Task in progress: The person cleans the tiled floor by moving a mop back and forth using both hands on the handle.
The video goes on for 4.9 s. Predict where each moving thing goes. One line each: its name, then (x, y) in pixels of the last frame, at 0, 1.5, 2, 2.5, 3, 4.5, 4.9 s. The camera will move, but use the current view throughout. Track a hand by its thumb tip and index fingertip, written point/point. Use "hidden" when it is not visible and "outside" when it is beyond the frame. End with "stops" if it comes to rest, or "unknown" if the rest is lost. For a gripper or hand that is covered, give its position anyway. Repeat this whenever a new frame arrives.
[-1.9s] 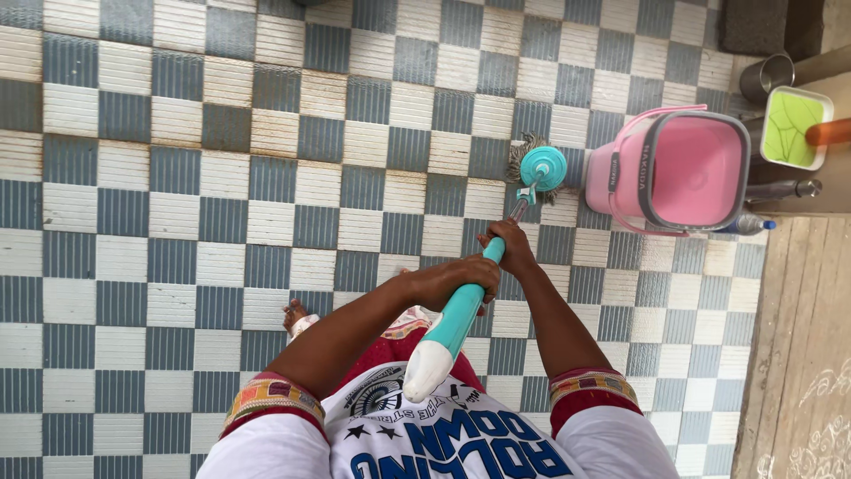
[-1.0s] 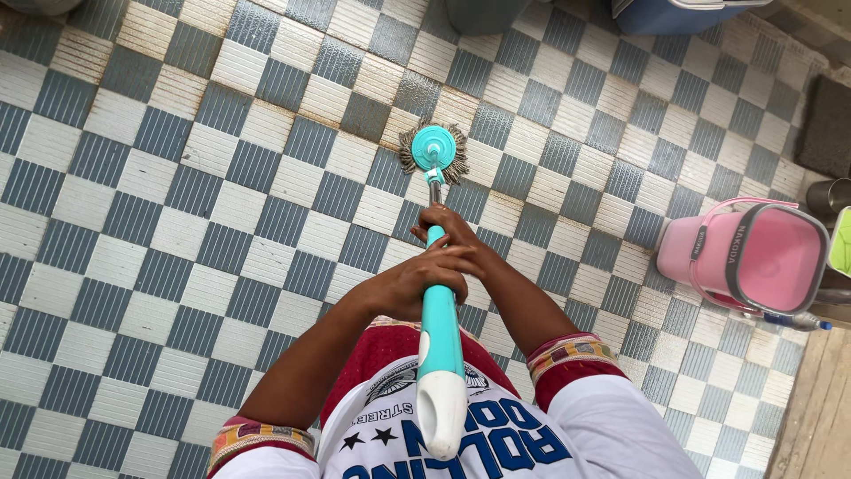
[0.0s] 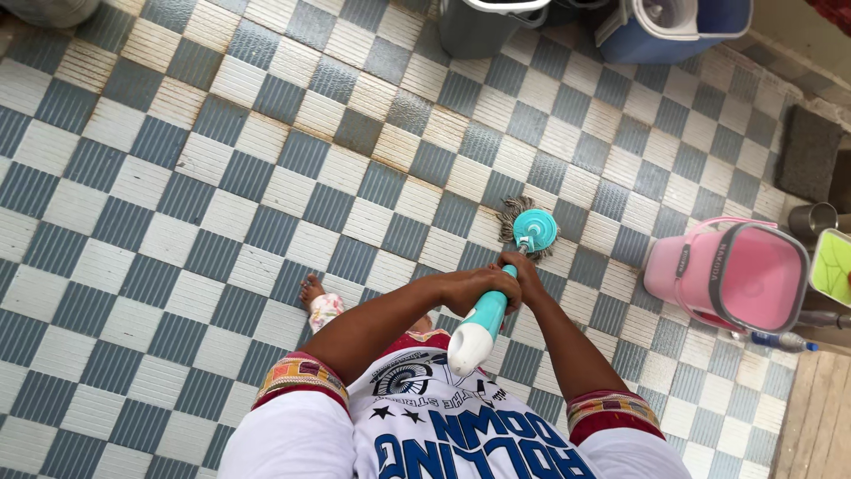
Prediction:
teal spin mop: (511, 270) (392, 207) (372, 190) (168, 119) (95, 97) (407, 202) (304, 193)
left hand: (488, 330)/(509, 313) (383, 269)/(398, 244) (335, 214)/(343, 205) (144, 167)/(122, 135) (114, 137)/(97, 115) (401, 267)/(421, 244) (285, 263)/(294, 234)
right hand: (492, 270)/(502, 269) (395, 219)/(395, 218) (382, 210)/(384, 198) (187, 138)/(203, 138) (105, 122)/(116, 112) (404, 214)/(411, 215) (304, 201)/(320, 201)

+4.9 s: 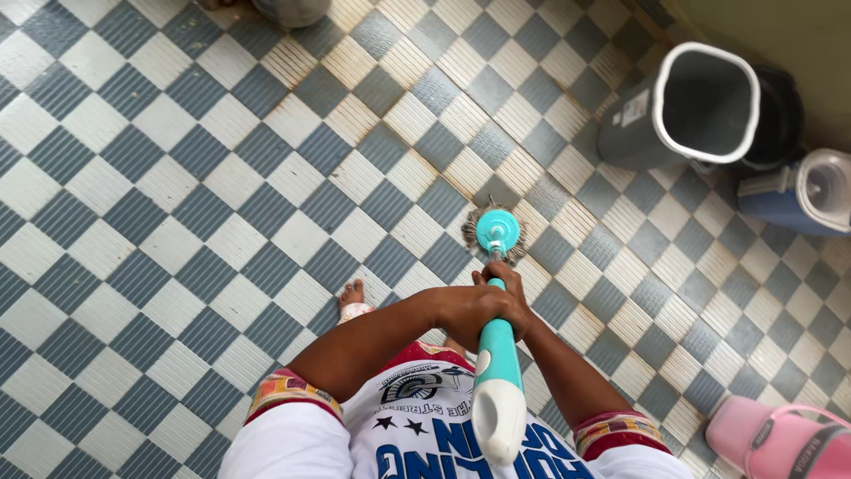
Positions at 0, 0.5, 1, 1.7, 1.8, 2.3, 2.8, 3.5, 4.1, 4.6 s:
teal spin mop: (496, 283) (354, 192) (321, 182) (498, 315) (525, 336) (563, 386) (474, 344) (452, 339) (596, 453) (588, 440)
left hand: (486, 360)/(510, 343) (374, 261)/(372, 250) (356, 247)/(344, 233) (501, 402)/(523, 391) (525, 422)/(550, 413) (551, 470)/(581, 463) (461, 436)/(474, 427) (469, 451)/(467, 428) outside outside
right hand: (471, 275)/(485, 279) (338, 191)/(350, 191) (307, 192)/(318, 184) (470, 301)/(485, 304) (494, 320)/(510, 324) (533, 356)/(544, 363) (448, 320)/(462, 326) (421, 320)/(437, 322) (556, 417)/(569, 422) (556, 402)/(565, 412)

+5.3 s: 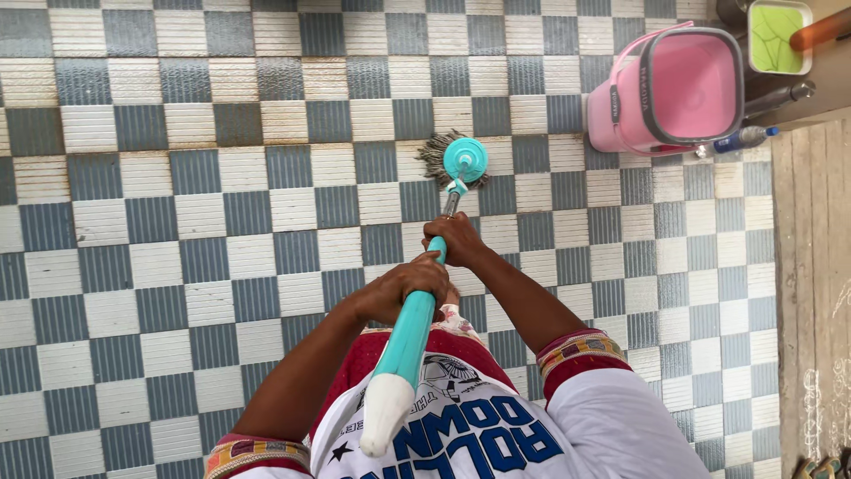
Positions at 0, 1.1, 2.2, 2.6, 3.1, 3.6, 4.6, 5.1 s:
teal spin mop: (436, 247) (478, 250) (329, 307) (466, 289) (581, 276) (538, 294) (282, 351) (371, 348)
left hand: (439, 321)/(438, 308) (475, 322)/(478, 298) (360, 407)/(352, 387) (496, 384)/(498, 362) (595, 347)/(601, 325) (546, 370)/(549, 348) (330, 447)/(315, 430) (404, 443)/(412, 426)
right hand: (424, 246)/(434, 243) (461, 241)/(476, 241) (314, 306)/(330, 299) (438, 282)/(453, 279) (553, 265)/(563, 264) (517, 277)/(530, 279) (277, 334)/(286, 331) (355, 334)/(367, 331)

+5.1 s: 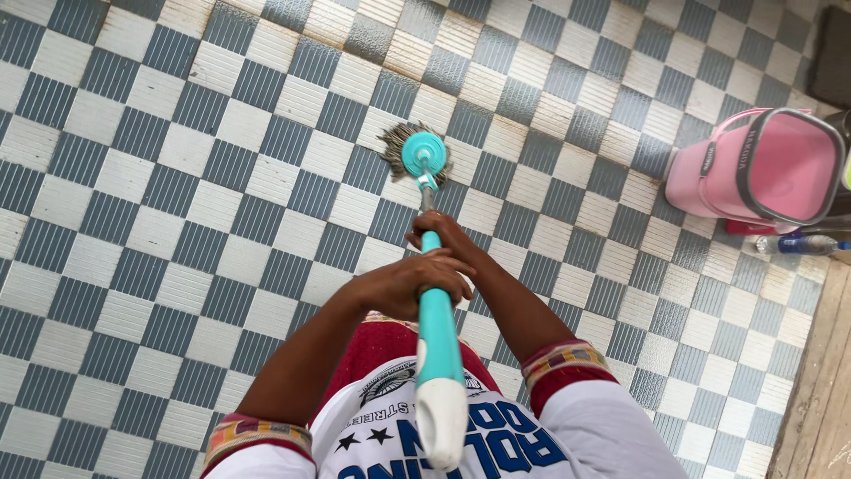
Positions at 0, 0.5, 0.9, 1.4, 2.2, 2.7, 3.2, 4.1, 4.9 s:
teal spin mop: (431, 242) (514, 269) (458, 254) (303, 200) (257, 140) (280, 160) (236, 114) (152, 44) (117, 12)
left hand: (436, 326)/(454, 308) (501, 333)/(526, 320) (428, 311)/(452, 298) (287, 281)/(289, 254) (312, 161)/(292, 148) (322, 171)/(311, 151) (277, 129)/(274, 121) (229, 70)/(216, 61) (183, 44)/(175, 36)
right hand: (409, 237)/(421, 239) (494, 260)/(504, 261) (447, 244)/(460, 247) (307, 196)/(319, 198) (309, 224)/(273, 162) (321, 249)/(318, 222) (290, 197)/(290, 177) (143, 65)/(132, 32) (139, 46)/(124, 9)

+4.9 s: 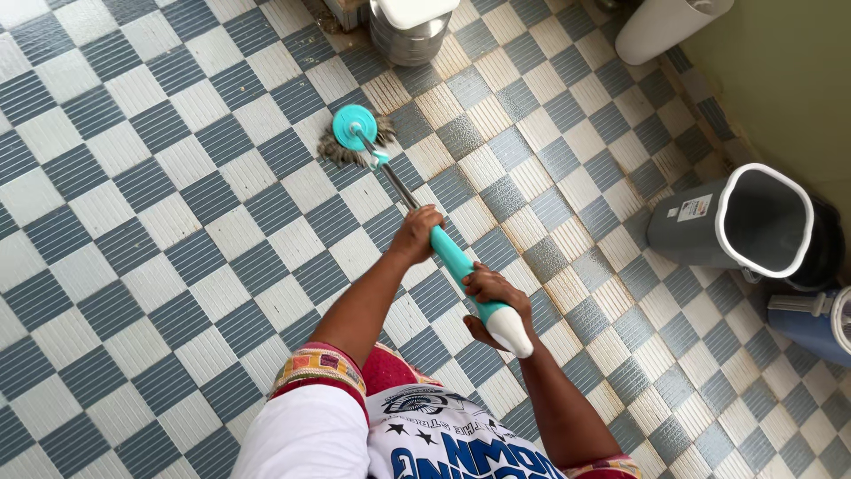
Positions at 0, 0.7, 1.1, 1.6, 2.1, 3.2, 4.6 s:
teal spin mop: (431, 229) (377, 144) (435, 200) (490, 290) (421, 248) (292, 145) (431, 299)
left hand: (436, 234)/(437, 229) (393, 161)/(393, 155) (449, 208)/(447, 208) (496, 297)/(499, 284) (433, 263)/(437, 224) (323, 214)/(310, 193) (435, 363)/(432, 333)
right hand: (460, 320)/(475, 303) (397, 215)/(407, 197) (468, 266)/(480, 249) (520, 384)/(549, 335) (423, 262)/(436, 218) (283, 156)/(281, 144) (409, 310)/(416, 293)

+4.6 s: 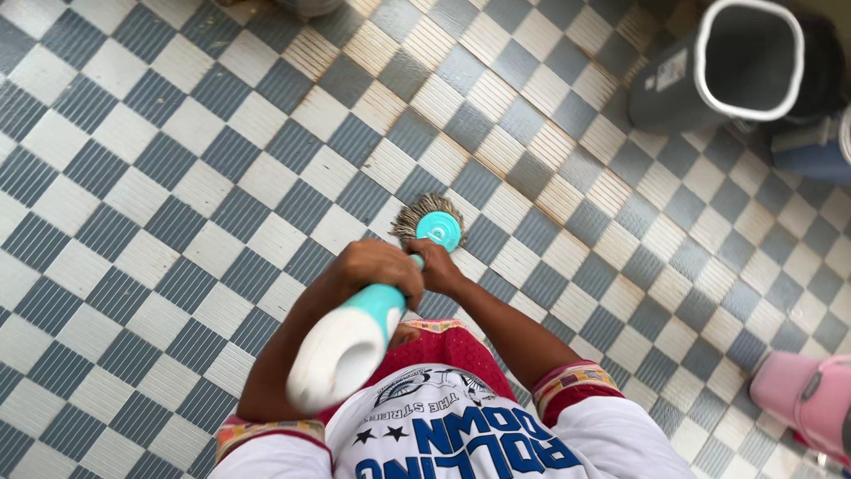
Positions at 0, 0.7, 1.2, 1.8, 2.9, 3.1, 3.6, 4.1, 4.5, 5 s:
teal spin mop: (414, 263) (497, 323) (334, 279) (286, 262) (519, 411) (484, 405) (407, 402) (501, 447) (582, 472) (563, 462)
left hand: (419, 336)/(406, 308) (523, 398)/(524, 370) (309, 384)/(294, 359) (268, 395)/(253, 364) outside outside outside outside outside outside
right hand: (405, 275)/(405, 256) (479, 317)/(478, 300) (335, 267)/(349, 267) (284, 251)/(297, 249) (496, 377)/(508, 382) (468, 368)/(479, 373) (384, 355)/(400, 358) (463, 398)/(474, 397) (542, 419)/(553, 421) (527, 406)/(539, 414)

